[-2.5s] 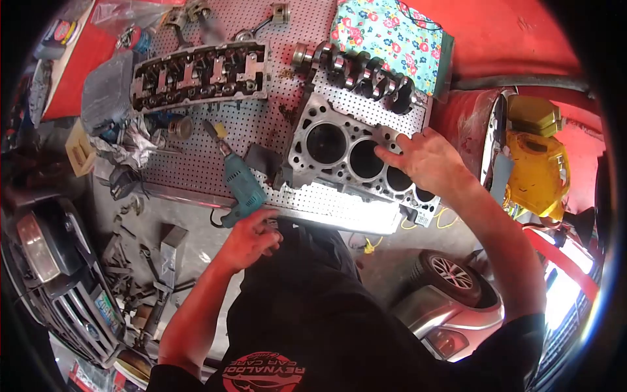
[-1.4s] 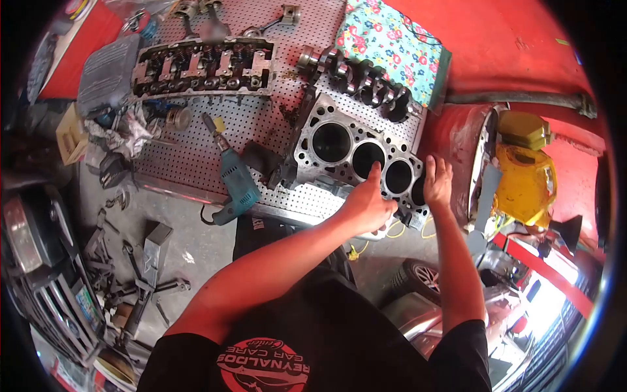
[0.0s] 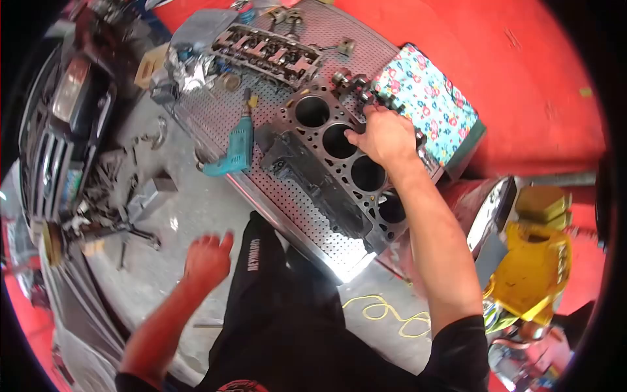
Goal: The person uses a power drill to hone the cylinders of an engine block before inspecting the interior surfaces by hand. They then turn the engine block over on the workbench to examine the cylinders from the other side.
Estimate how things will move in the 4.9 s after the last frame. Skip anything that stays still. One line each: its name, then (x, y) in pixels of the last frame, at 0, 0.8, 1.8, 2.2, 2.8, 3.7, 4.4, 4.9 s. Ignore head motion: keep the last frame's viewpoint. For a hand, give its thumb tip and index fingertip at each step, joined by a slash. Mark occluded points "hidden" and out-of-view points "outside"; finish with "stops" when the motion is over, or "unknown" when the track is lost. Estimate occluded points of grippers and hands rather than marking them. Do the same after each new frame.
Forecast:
teal power drill: (239, 145) (239, 145) (239, 145) (239, 145) (242, 144) (184, 91) (287, 71) (339, 92)
left hand: (224, 255)/(229, 238) (214, 340)/(211, 332) (226, 340)/(224, 333) (215, 292)/(212, 280) (229, 178)/(227, 144) (148, 128)/(167, 110) (203, 91)/(216, 87) (265, 94)/(271, 91)
right hand: (355, 136)/(373, 120) (345, 129)/(368, 121) (352, 169)/(345, 156) (355, 169)/(348, 153) (309, 234)/(310, 226) (179, 108)/(173, 73) (281, 75)/(304, 33) (327, 103)/(380, 72)

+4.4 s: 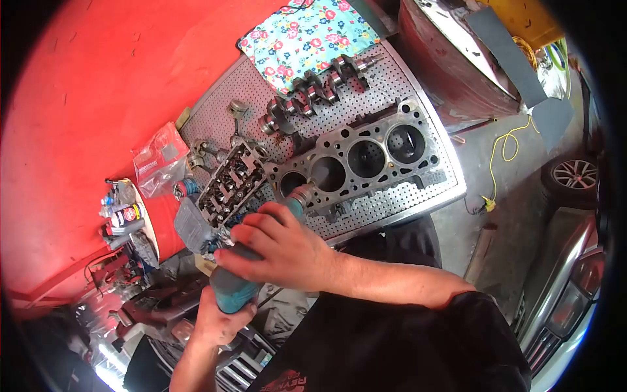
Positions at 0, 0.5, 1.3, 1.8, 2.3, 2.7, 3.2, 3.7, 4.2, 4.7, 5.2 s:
teal power drill: (250, 255) (273, 222) (278, 207) (277, 205) (285, 197) (300, 184) (313, 180) (302, 180) (281, 200) (273, 206) (276, 204)
left hand: (252, 304)/(252, 293) (264, 280)/(263, 271) (267, 265)/(268, 257) (265, 262)/(266, 253) (271, 252)/(271, 246) (287, 233)/(287, 230) (299, 222)/(297, 221) (293, 228)/(294, 226) (275, 254)/(274, 252) (268, 262)/(268, 258) (271, 261)/(271, 255)
right hand: (252, 262)/(222, 257) (281, 229)/(254, 199) (286, 224)/(268, 175) (287, 221)/(267, 172) (292, 211)/(279, 161) (310, 203)/(306, 151) (346, 248)/(343, 236) (310, 200)/(304, 156) (284, 211)/(262, 186) (276, 217)/(249, 193) (281, 214)/(255, 189)

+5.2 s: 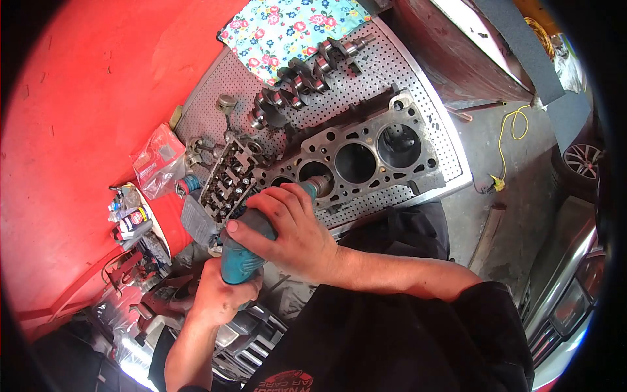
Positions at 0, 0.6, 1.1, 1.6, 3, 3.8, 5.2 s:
teal power drill: (253, 235) (258, 229) (286, 203) (287, 199) (267, 232) (289, 201) (259, 237)
left hand: (257, 283)/(257, 278) (260, 276)/(260, 272) (284, 244)/(285, 239) (288, 240)/(288, 235) (268, 279)/(269, 275) (287, 243)/(290, 238) (266, 283)/(267, 282)
right hand: (262, 240)/(228, 227) (269, 232)/(240, 217) (298, 213)/(282, 176) (298, 208)/(283, 173) (274, 237)/(249, 218) (306, 215)/(287, 176) (266, 247)/(235, 228)

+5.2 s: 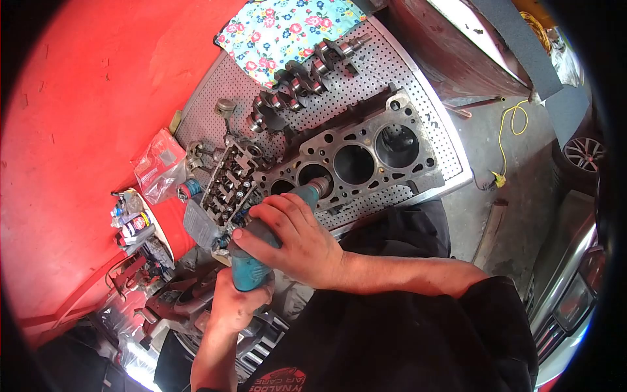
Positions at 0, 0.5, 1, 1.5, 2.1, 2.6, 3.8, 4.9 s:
teal power drill: (260, 240) (275, 220) (289, 203) (267, 229) (259, 249) (270, 243) (271, 240) (281, 230)
left hand: (268, 286)/(268, 284) (276, 263)/(278, 258) (290, 243)/(290, 237) (268, 275)/(270, 270) (261, 298)/(264, 290) (271, 292)/(271, 284) (273, 289)/(273, 279) (283, 278)/(280, 269)
right hand: (266, 251)/(235, 233) (283, 226)/(259, 201) (299, 211)/(283, 177) (275, 234)/(250, 218) (264, 258)/(235, 250) (272, 253)/(247, 242) (275, 248)/(252, 236) (284, 238)/(264, 224)

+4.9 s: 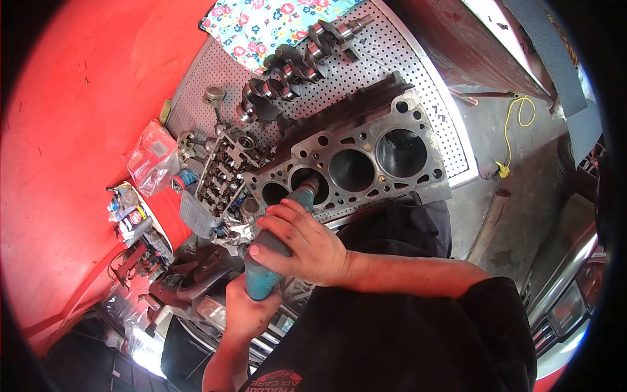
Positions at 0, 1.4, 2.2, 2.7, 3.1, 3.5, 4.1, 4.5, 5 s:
teal power drill: (271, 245) (274, 234) (235, 277) (205, 307) (226, 320) (238, 302) stops
left hand: (276, 291)/(273, 281) (276, 262)/(274, 257) (248, 312)/(244, 298) (239, 344)/(236, 314) (231, 330)/(237, 300) (237, 302)/(255, 276) (246, 304)/(262, 281) stops
right hand: (275, 255)/(251, 249) (284, 230)/(262, 208) (245, 287)/(212, 292) (221, 343)/(205, 351) (255, 340)/(245, 350) (291, 255)/(269, 249) (320, 187)/(288, 165) (344, 197)/(324, 186) (347, 176)/(318, 168)

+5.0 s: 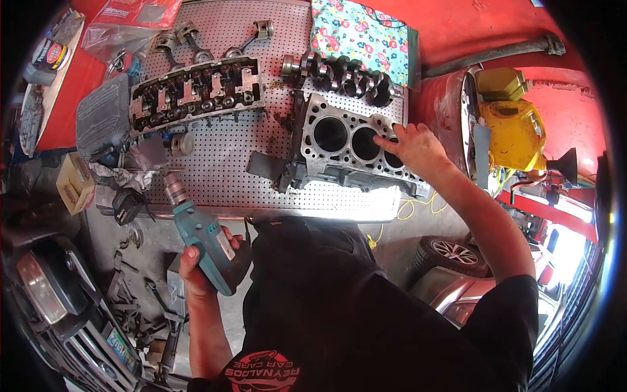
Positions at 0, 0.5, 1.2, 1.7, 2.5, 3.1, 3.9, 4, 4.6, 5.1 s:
teal power drill: (205, 240) (206, 236) (239, 200) (242, 184) (260, 188) stops
four-cylinder engine block: (361, 149) (361, 149) (361, 149) (361, 149) (373, 152) (386, 162) (388, 162) stops
left hand: (188, 249)/(220, 225) (198, 241)/(220, 221) (252, 206)/(228, 209) (253, 190)/(228, 194) (349, 136)/(361, 93) (356, 123)/(364, 130) (351, 128)/(356, 133) (349, 127)/(355, 133) (347, 134)/(356, 137) (358, 119)/(362, 129)
right hand: (409, 151)/(377, 139) (402, 159)/(377, 140) (402, 151)/(379, 142) (432, 136)/(443, 136) (436, 146)/(428, 152) (435, 156)/(429, 153) (437, 158)/(429, 155) stops

